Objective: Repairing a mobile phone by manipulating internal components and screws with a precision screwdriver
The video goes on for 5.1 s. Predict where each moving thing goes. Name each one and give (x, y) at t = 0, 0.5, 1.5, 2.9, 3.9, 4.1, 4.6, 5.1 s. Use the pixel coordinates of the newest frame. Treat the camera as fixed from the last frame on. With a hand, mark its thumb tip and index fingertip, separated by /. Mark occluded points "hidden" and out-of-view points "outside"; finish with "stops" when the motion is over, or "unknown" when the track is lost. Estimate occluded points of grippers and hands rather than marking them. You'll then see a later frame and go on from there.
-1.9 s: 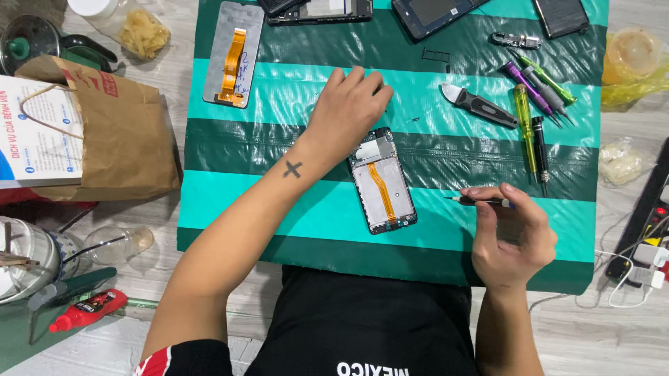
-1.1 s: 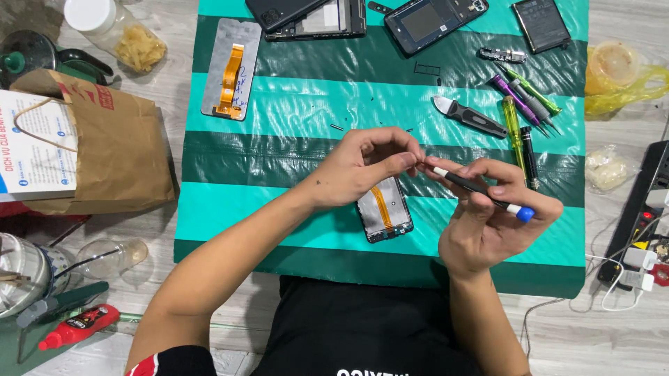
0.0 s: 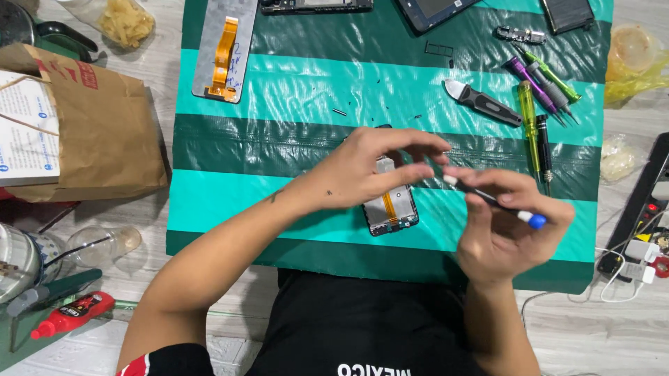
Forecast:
black precision screwdriver with blue cap: (489, 200) (459, 224) (482, 214) (504, 212) (496, 216) (496, 216) (498, 218) (470, 227)
left hand: (432, 177)/(452, 147) (407, 178)/(410, 173) (415, 204)/(405, 202) (430, 194)/(426, 204) (430, 174)/(433, 185) (435, 170)/(434, 184) (439, 198)/(437, 195) (416, 193)/(413, 189)
right hand: (476, 190)/(514, 205) (441, 219)/(465, 220) (476, 210)/(499, 208) (494, 217)/(529, 209) (485, 209)/(526, 226) (482, 205)/(523, 225) (487, 214)/(523, 221) (460, 227)/(485, 224)

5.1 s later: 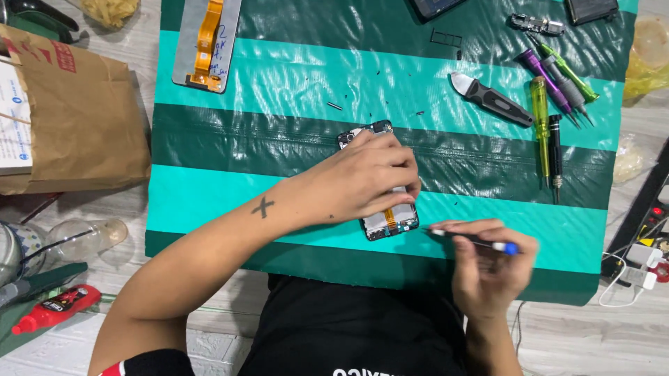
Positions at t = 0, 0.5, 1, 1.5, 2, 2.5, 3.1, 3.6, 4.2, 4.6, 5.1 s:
black precision screwdriver with blue cap: (471, 240) (462, 207) (459, 212) (441, 202) (442, 206) (491, 205) (489, 220) stops
open phone chassis with orange flex cable: (377, 181) (377, 180) (381, 174) (377, 178) (378, 178) (378, 179) (376, 165) (381, 170) stops
left hand: (414, 202)/(410, 196) (367, 239)/(410, 206) (402, 233)/(419, 177) (411, 228)/(411, 164) (412, 229)/(414, 163) (408, 230)/(417, 163) (419, 188)/(419, 192) (427, 181)/(415, 201) (437, 183)/(424, 198) (414, 183)/(418, 176) (424, 188)/(423, 192)
right hand: (460, 240)/(488, 238) (462, 207)/(458, 200) (461, 210)/(454, 207) (438, 195)/(437, 193) (444, 197)/(433, 193) (482, 202)/(472, 183) (480, 213)/(484, 215) (482, 214)/(484, 216) (480, 214)/(483, 216) (479, 216)/(476, 215) (487, 216)/(475, 215)

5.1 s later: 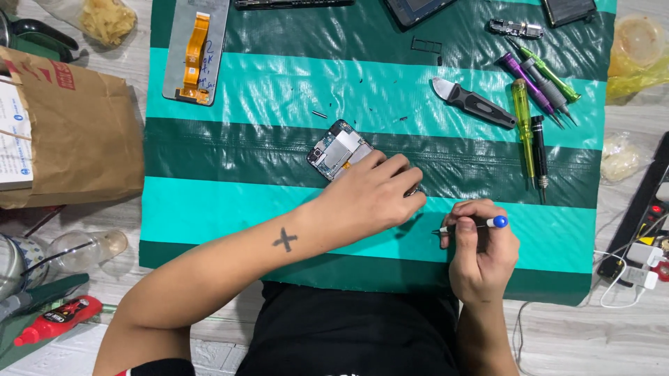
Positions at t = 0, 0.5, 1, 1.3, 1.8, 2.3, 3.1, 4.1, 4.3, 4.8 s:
black precision screwdriver with blue cap: (473, 226) (478, 231) (487, 244) (481, 241) (481, 242) (479, 235) (486, 227) (453, 218) (453, 218) (428, 209)
left hand: (408, 191)/(407, 196) (413, 189)/(414, 182) (420, 185)/(421, 171) (421, 194)/(419, 180) (422, 194)/(421, 181) (425, 200)/(421, 187) (413, 237)/(432, 174) (389, 241)/(404, 194) (389, 243)/(405, 193) (388, 232)/(397, 196)
right hand: (470, 218)/(459, 217) (479, 225)/(468, 221) (470, 234)/(482, 241) (463, 232)/(476, 235) (468, 234)/(475, 237) (457, 224)/(470, 228) (470, 222)/(486, 223) (441, 217)/(446, 216) (438, 217)/(445, 213) (428, 210)/(432, 181)

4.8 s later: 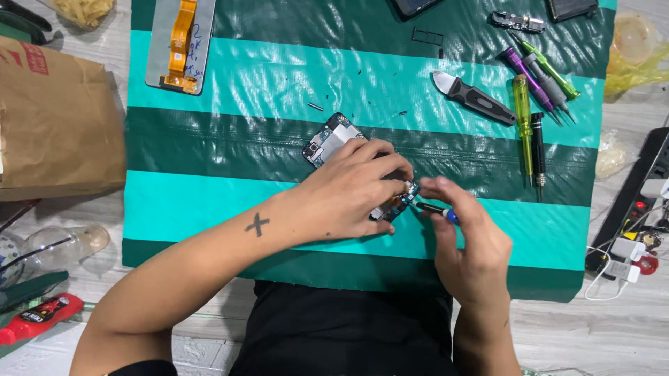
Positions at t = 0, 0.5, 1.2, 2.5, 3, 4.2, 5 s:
black precision screwdriver with blue cap: (434, 210) (429, 205) (427, 207) (420, 213) (423, 213) stops
left hand: (388, 232)/(398, 195) (418, 207)/(454, 146) (434, 224)/(462, 141) (378, 132)/(404, 103) (336, 106)/(347, 112) (385, 147)/(386, 143) (403, 170)/(414, 157)
right hand: (434, 211)/(438, 181) (414, 201)/(436, 173) (418, 208)/(433, 199) (411, 211)/(426, 209) (413, 212)/(434, 210) (421, 209)/(429, 211) (422, 206)/(422, 212)

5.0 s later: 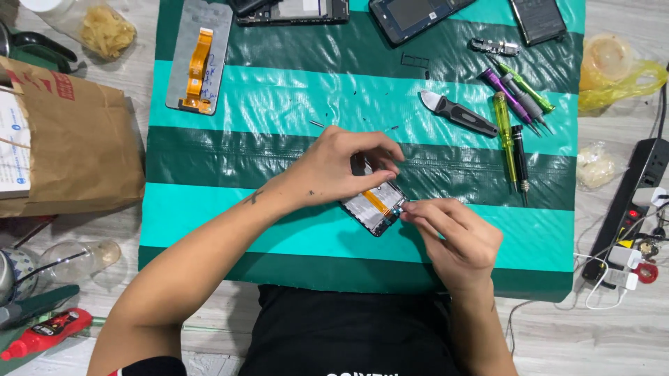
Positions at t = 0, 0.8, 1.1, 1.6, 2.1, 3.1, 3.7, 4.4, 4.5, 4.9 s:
black precision screwdriver with blue cap: (414, 214) (457, 219) (456, 219) (457, 220) (451, 221) (431, 235) (410, 233) stops
left hand: (393, 175)/(402, 163) (399, 186)/(418, 161) (401, 188)/(419, 165) (400, 188)/(417, 165) (400, 184)/(416, 163) (397, 220)/(418, 210) (383, 224)/(411, 209) (388, 222)/(418, 206) (387, 220)/(420, 205) (388, 222)/(414, 210)
right hand: (411, 207)/(410, 211) (459, 220)/(476, 226) (454, 220)/(473, 227) (454, 222)/(473, 229) (449, 222)/(464, 236) (425, 235)/(444, 224) (396, 230)/(408, 219) (408, 233)/(408, 227) (412, 232)/(407, 227) (409, 237)/(402, 227)

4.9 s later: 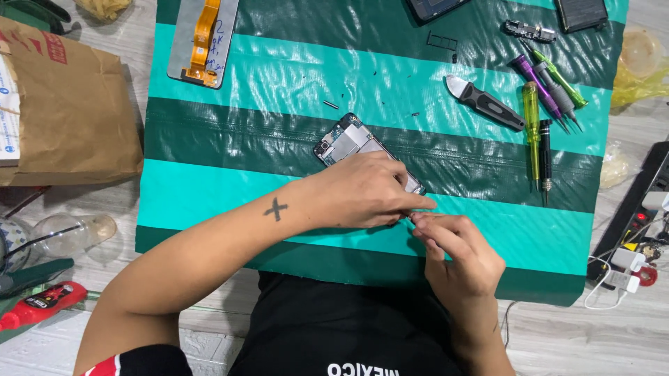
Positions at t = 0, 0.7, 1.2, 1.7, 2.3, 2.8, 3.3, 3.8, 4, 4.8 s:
black precision screwdriver with blue cap: (429, 230) (429, 223) (430, 221) (424, 218) (425, 213) (423, 215) (424, 214) (418, 216) (424, 219) (447, 219)
left hand: (402, 215)/(432, 204) (391, 209)/(437, 185) (394, 216)/(402, 209) (428, 243)/(468, 172) (410, 213)/(464, 132) (423, 226)/(470, 142) (402, 212)/(465, 145) (308, 56)/(314, 51) (337, 85)/(337, 79) (364, 84)/(361, 81)
right hand: (430, 235)/(423, 224) (416, 219)/(424, 211) (417, 213)/(426, 205) (413, 217)/(420, 209) (437, 209)/(427, 196) (417, 213)/(427, 204) (428, 212)/(427, 201) (423, 217)/(417, 217) (424, 219)/(426, 213) (435, 215)/(438, 219)

